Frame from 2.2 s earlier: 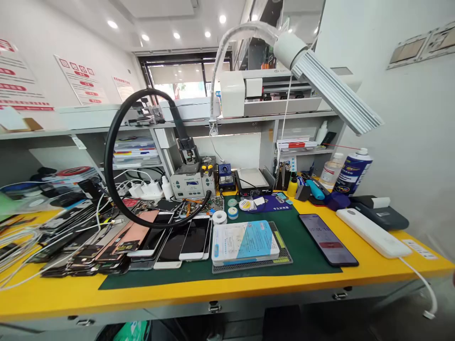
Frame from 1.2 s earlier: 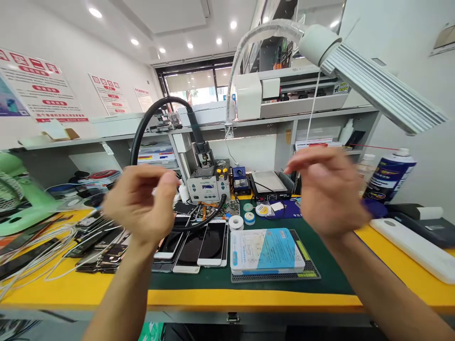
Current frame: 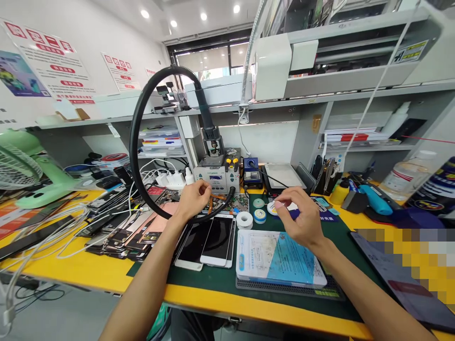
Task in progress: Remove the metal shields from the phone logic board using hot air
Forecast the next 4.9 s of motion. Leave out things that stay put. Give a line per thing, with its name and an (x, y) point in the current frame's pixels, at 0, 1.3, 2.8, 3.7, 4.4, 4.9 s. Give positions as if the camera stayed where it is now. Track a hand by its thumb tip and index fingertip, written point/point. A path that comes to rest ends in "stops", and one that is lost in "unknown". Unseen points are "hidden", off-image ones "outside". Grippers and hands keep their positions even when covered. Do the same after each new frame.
white-framed phone screen assembly: hidden hidden (259, 197) (258, 208) stops
left hand: (213, 188)/(210, 188) (196, 191)/(191, 186) (236, 201)/(247, 198) (235, 209)/(245, 207) (238, 211)/(246, 209) (240, 204)/(238, 203)
right hand: (274, 202)/(277, 204) (274, 204)/(275, 209) (289, 203)/(290, 193) (280, 213)/(280, 206) (279, 213)/(277, 214) (285, 208)/(287, 211)

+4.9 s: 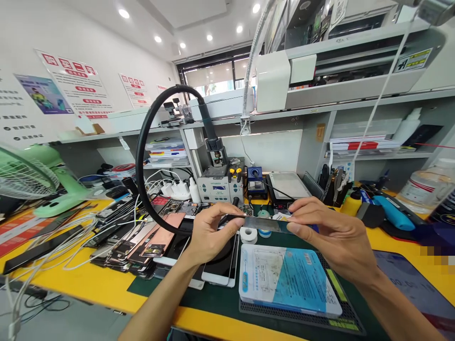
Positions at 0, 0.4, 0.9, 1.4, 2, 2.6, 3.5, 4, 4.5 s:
white-framed phone screen assembly: (262, 224) (261, 222) (260, 219) (251, 213) (268, 229) (270, 232) (275, 236) (271, 252) (272, 256)
left hand: (242, 219)/(240, 217) (242, 224)/(238, 220) (238, 227)/(234, 223) (233, 205)/(240, 213) (251, 235)/(266, 228) (254, 237)/(270, 229) (261, 239)/(259, 248) (260, 233)/(259, 240) (262, 232)/(260, 241)
right hand: (289, 225)/(290, 229) (287, 232)/(286, 234) (292, 231)/(281, 232) (279, 241)/(268, 237) (277, 231)/(274, 230) (276, 234)/(276, 233) (280, 228)/(278, 229) (271, 231)/(271, 242) (272, 236)/(268, 244)

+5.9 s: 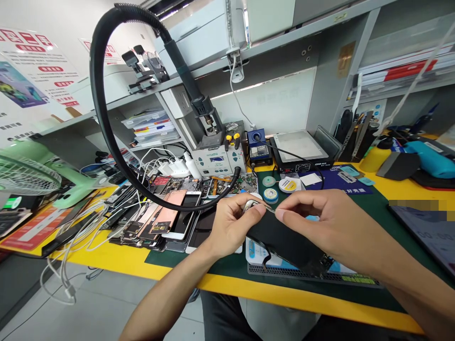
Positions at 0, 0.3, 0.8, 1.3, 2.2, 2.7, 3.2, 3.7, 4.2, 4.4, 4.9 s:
left hand: (267, 206)/(268, 214) (266, 207)/(266, 214) (267, 207)/(267, 216) (268, 207)/(266, 216) (267, 206)/(266, 216) (267, 207)/(266, 216) (264, 215)/(267, 218) (264, 229)/(266, 223) (265, 226)/(268, 224) stops
right hand: (278, 212)/(277, 225) (278, 212)/(277, 225) (279, 214)/(279, 228) (279, 214)/(279, 228) (276, 213)/(278, 228) (279, 213)/(280, 230) (276, 214)/(276, 227) (280, 222)/(276, 231) stops

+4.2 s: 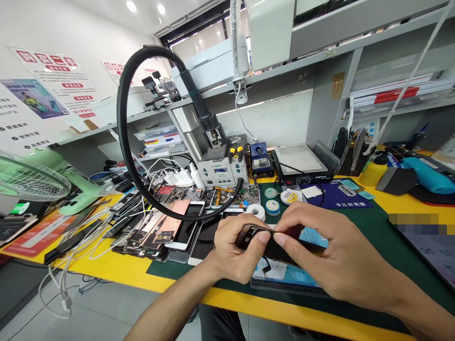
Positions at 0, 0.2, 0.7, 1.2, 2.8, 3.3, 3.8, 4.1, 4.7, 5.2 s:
white-framed phone screen assembly: (277, 244) (277, 244) (279, 244) (280, 247) (260, 200) (260, 202) (260, 200) (234, 195) (216, 196) (205, 197)
phone logic board with metal shields: hidden hidden hidden hidden hidden hidden hidden (97, 231) (127, 282) outside
left hand: (267, 237)/(269, 234) (266, 236)/(268, 234) (266, 235)/(270, 231) (262, 222)/(262, 223) (177, 183)/(173, 180) (182, 184)/(179, 183) (142, 181)/(144, 183) (92, 224)/(102, 223) unknown
right hand: (281, 233)/(279, 241) (283, 233)/(279, 243) (284, 231)/(282, 243) (283, 227)/(277, 232) (278, 201)/(276, 199) (277, 200)/(274, 199) (278, 198)/(273, 197) (245, 188)/(243, 188) unknown

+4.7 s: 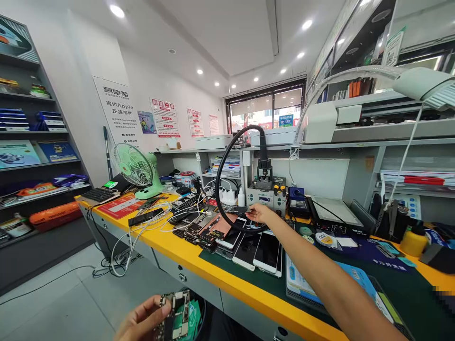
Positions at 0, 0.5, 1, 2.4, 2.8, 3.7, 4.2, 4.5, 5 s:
white-framed phone screen assembly: (261, 216) (249, 215) (249, 215) (249, 215) (249, 215) (249, 215) hidden hidden hidden
phone logic board with metal shields: (209, 245) (240, 299) (316, 252) (324, 269) stops

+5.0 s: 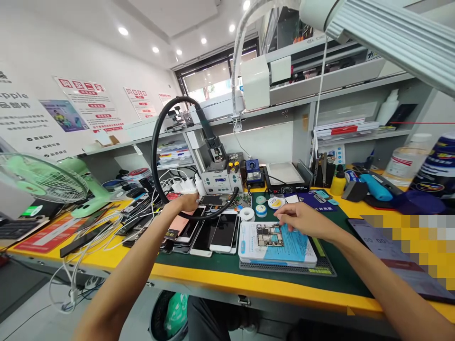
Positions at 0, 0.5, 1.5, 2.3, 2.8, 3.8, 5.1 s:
white-framed phone screen assembly: hidden (180, 221) (187, 227) stops
left hand: (200, 206)/(198, 201) (188, 201)/(186, 196) (167, 226)/(162, 221) (202, 207)/(201, 201) unknown

